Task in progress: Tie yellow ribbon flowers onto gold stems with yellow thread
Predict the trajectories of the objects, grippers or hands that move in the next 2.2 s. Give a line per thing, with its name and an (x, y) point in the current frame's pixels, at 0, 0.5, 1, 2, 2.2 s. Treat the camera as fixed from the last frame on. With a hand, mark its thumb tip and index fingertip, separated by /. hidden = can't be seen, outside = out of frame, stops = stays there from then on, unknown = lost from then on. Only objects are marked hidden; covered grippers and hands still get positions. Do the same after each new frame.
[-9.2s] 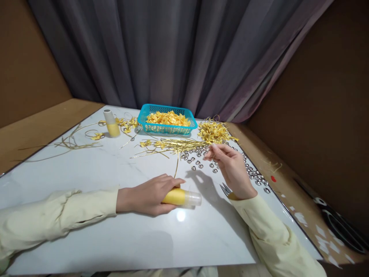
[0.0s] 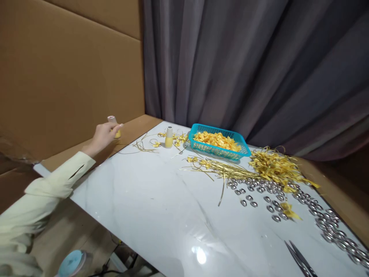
left hand: (130, 129)/(129, 133) (294, 263)/(279, 255) (260, 212)/(244, 222) (269, 199)/(265, 212) (252, 199)/(246, 212)

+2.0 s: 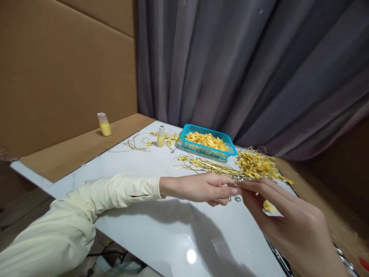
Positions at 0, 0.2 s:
left hand: (244, 190)/(241, 201) (232, 191)/(226, 202)
right hand: (245, 190)/(236, 189) (238, 196)/(230, 192)

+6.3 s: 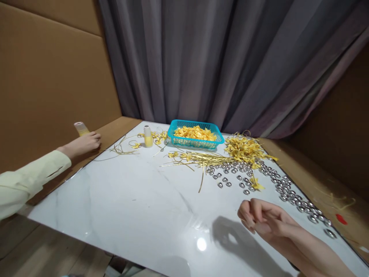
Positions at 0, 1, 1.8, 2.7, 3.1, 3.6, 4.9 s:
left hand: (99, 144)/(96, 150) (99, 136)/(104, 136) (259, 250)/(240, 260) (253, 240)/(231, 245) (254, 241)/(236, 250) (252, 245)/(239, 255) (253, 246)/(239, 256)
right hand: (254, 223)/(266, 229) (248, 223)/(261, 235) (254, 251)/(262, 261) (243, 239)/(247, 262) (243, 234)/(246, 263) (249, 228)/(249, 265) outside

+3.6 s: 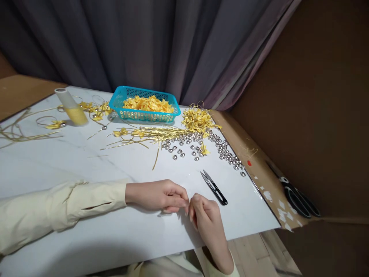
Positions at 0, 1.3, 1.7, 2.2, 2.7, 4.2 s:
left hand: (194, 205)/(185, 215) (194, 205)/(185, 215) (194, 205)/(185, 215) (194, 204)/(185, 213) (193, 201)/(187, 212) (190, 199)/(189, 208)
right hand: (193, 191)/(193, 218) (263, 160)/(263, 161) (241, 144)/(245, 148) (242, 142)/(244, 144) (223, 192)/(219, 198) (194, 197)/(190, 203)

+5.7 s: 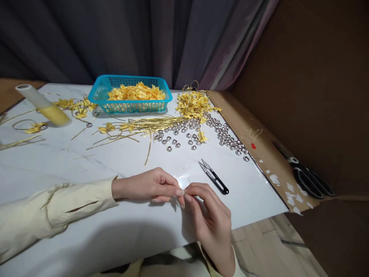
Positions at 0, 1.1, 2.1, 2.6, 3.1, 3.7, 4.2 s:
right hand: (192, 195)/(184, 201) (199, 197)/(192, 192) (191, 196)/(186, 199) stops

